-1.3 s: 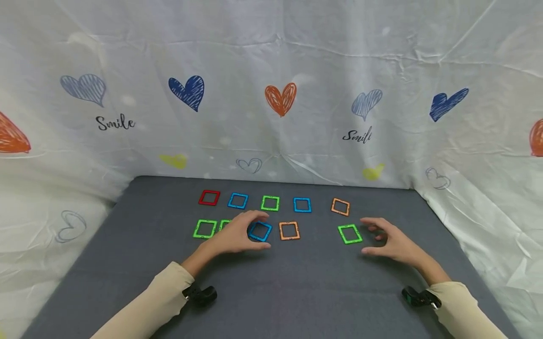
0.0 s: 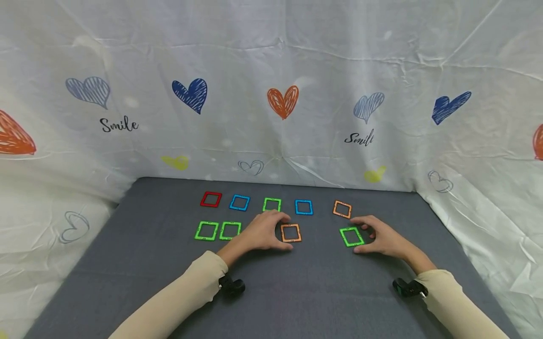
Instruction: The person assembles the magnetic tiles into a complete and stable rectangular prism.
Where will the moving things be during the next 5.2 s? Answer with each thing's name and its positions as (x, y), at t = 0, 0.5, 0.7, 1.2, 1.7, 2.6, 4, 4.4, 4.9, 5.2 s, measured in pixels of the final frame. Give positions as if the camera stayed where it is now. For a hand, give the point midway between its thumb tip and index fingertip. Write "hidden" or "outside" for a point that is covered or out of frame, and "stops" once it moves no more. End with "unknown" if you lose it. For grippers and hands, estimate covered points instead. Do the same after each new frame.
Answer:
green square magnetic tile: (351, 236) (352, 236) (352, 236) (351, 236) (351, 236) (341, 237) (321, 237) stops
right hand: (351, 235) (349, 236) (349, 237) (348, 237) (348, 238) (338, 238) (317, 238) stops

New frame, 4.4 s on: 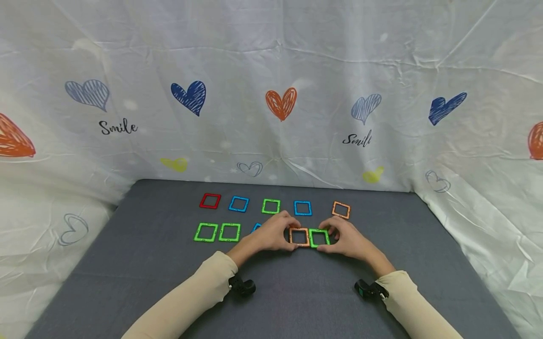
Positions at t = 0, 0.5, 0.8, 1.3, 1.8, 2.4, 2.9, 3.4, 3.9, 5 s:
left hand: (298, 238) (297, 239) (297, 239) (295, 240) (280, 234) (234, 233) (230, 240) (245, 236) (255, 233) (258, 234)

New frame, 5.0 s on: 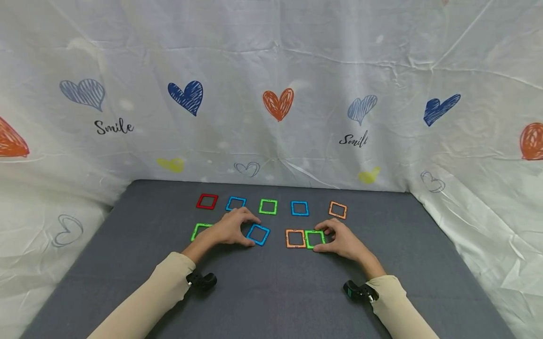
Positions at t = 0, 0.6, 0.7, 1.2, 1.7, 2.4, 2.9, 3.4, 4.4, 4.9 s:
blue square magnetic tile: (258, 234) (260, 235) (260, 234) (256, 233) (263, 231) (268, 226) (268, 225) (271, 225) (274, 228) (276, 230)
left hand: (256, 234) (257, 234) (256, 234) (254, 232) (260, 231) (266, 226) (266, 224) (270, 223) (274, 227) (276, 227)

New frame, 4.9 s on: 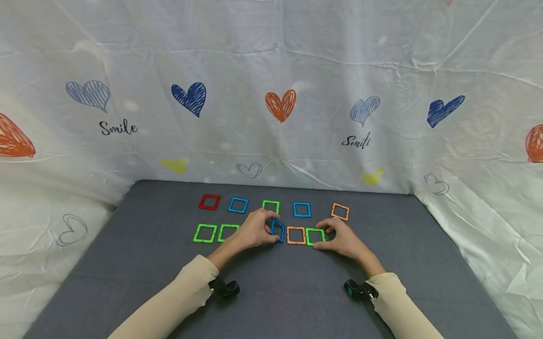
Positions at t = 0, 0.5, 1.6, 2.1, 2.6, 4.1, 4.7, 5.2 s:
right hand: (313, 238) (313, 237) (312, 238) (313, 237) (336, 228) (340, 216) (340, 218) (343, 219)

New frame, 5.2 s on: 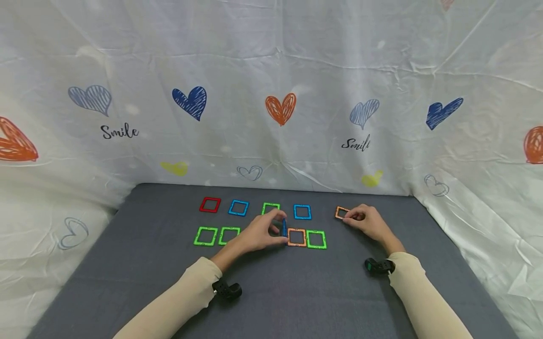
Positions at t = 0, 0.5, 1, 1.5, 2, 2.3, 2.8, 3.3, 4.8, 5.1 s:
orange and dark blue square magnetic tile: (344, 214) (345, 215) (337, 220) (329, 225) (320, 236) (318, 238) (315, 241) (311, 242) (298, 242) (298, 242)
right hand: (344, 221) (346, 223) (339, 226) (331, 230) (326, 232) (322, 233) (320, 237) (314, 239) (303, 239) (303, 239)

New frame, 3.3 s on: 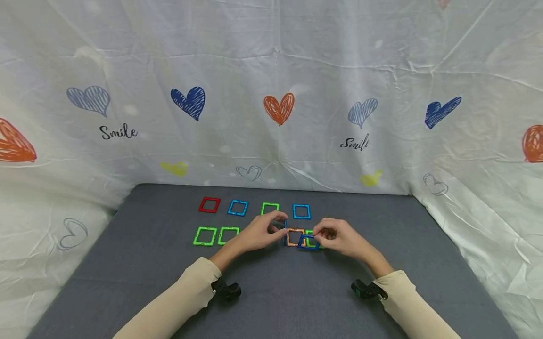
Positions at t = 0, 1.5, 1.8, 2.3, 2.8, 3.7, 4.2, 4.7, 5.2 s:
orange and dark blue square magnetic tile: (310, 242) (297, 241) stops
right hand: (313, 239) (302, 239) (302, 239) (302, 241) (301, 240) (301, 241) (301, 240) (308, 236) (321, 222)

